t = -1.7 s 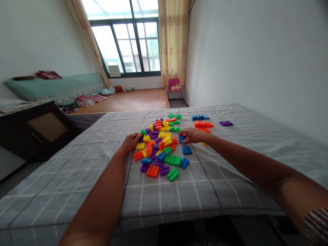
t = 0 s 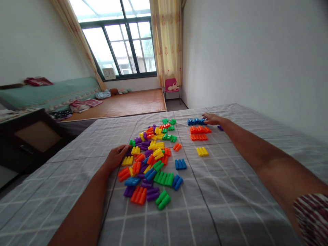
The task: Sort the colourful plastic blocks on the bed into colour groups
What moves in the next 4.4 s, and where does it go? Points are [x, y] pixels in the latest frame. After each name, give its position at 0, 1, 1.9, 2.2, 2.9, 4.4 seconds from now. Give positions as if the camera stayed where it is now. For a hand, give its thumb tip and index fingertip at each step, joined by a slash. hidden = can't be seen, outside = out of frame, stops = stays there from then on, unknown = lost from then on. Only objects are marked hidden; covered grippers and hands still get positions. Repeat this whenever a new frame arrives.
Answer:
blue three-tube block: [180, 164] [182, 159] [207, 121] stops
left hand: [130, 147]/[132, 148] [131, 147]/[133, 148] [131, 147]/[132, 149] [130, 147]/[132, 148] [131, 148]/[134, 148] [125, 160]/[128, 158]
right hand: [205, 123]/[201, 117] [186, 164]/[179, 158] [211, 123]/[207, 120] [214, 121]/[209, 117] [153, 162]/[149, 159] [179, 162]/[172, 158]

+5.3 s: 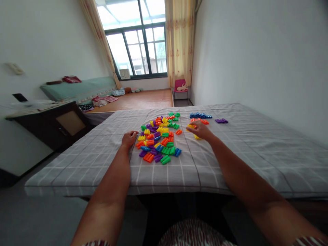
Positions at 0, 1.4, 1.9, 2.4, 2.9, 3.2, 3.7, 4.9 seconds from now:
yellow block: [192, 126] [200, 134] stops
right hand: [187, 130]/[189, 129] [201, 139]/[199, 133] [191, 141]/[189, 134] [202, 142]/[200, 136] [199, 138]/[195, 129] [197, 136]/[196, 132] [202, 143]/[197, 132] [164, 124]/[163, 122]

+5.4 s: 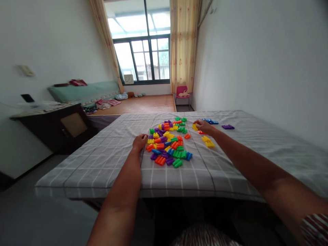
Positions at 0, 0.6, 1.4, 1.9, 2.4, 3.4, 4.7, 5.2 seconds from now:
yellow block: [195, 127] [213, 140] stops
yellow block: hidden hidden [173, 136] [167, 134] [177, 130] [212, 137] hidden [212, 137]
right hand: [196, 126]/[193, 124] [220, 139]/[219, 136] [202, 134]/[198, 131] [167, 134]/[165, 133] [173, 132]/[173, 129] [210, 133]/[209, 134] [187, 131]/[186, 130] [156, 137]/[153, 135]

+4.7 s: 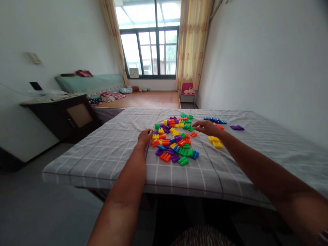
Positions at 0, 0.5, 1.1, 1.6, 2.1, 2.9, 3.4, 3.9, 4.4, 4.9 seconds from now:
yellow block: [161, 131] [161, 131] [208, 127] [215, 136] stops
yellow block: [176, 133] [176, 133] [176, 133] [176, 133] [176, 133] [176, 133] [184, 128] [232, 137] [228, 145] [224, 145]
right hand: [194, 128]/[193, 128] [161, 133]/[159, 130] [206, 131]/[203, 126] [213, 139]/[208, 133] [213, 138]/[209, 132] [176, 130]/[175, 130] [184, 128]/[185, 127] [232, 136]/[235, 136] [231, 146]/[233, 144] [218, 140]/[216, 136]

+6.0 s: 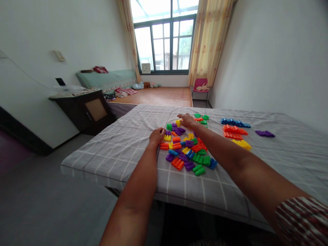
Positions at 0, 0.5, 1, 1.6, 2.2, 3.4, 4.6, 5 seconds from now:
small yellow block: [180, 121] [194, 117] [263, 129] [254, 144] [253, 147] stops
orange block: hidden hidden [194, 127] [194, 127] [194, 127] [197, 129] [249, 125] [244, 129]
right hand: [181, 121]/[178, 116] [192, 119]/[193, 115] [255, 129]/[259, 129] [254, 147]/[248, 139] [254, 145]/[248, 141] [196, 128]/[197, 126] [246, 128]/[244, 122] [240, 132]/[239, 124]

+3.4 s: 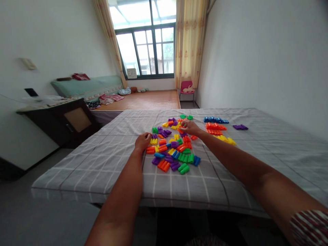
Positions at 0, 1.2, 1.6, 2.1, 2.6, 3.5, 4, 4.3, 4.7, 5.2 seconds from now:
orange block: [182, 130] [227, 121] [223, 125] [225, 125] [222, 126] stops
orange block: [184, 120] [184, 120] [184, 120] [184, 120] [184, 120] [184, 120] [184, 120] [183, 122] [198, 114] [228, 131]
right hand: [181, 129]/[181, 127] [225, 124]/[222, 119] [220, 129]/[219, 121] [224, 127]/[222, 124] [226, 121]/[225, 117] [174, 128]/[173, 128] [188, 122]/[186, 119] [184, 124]/[183, 122] [200, 116]/[200, 115] [229, 133]/[229, 131]

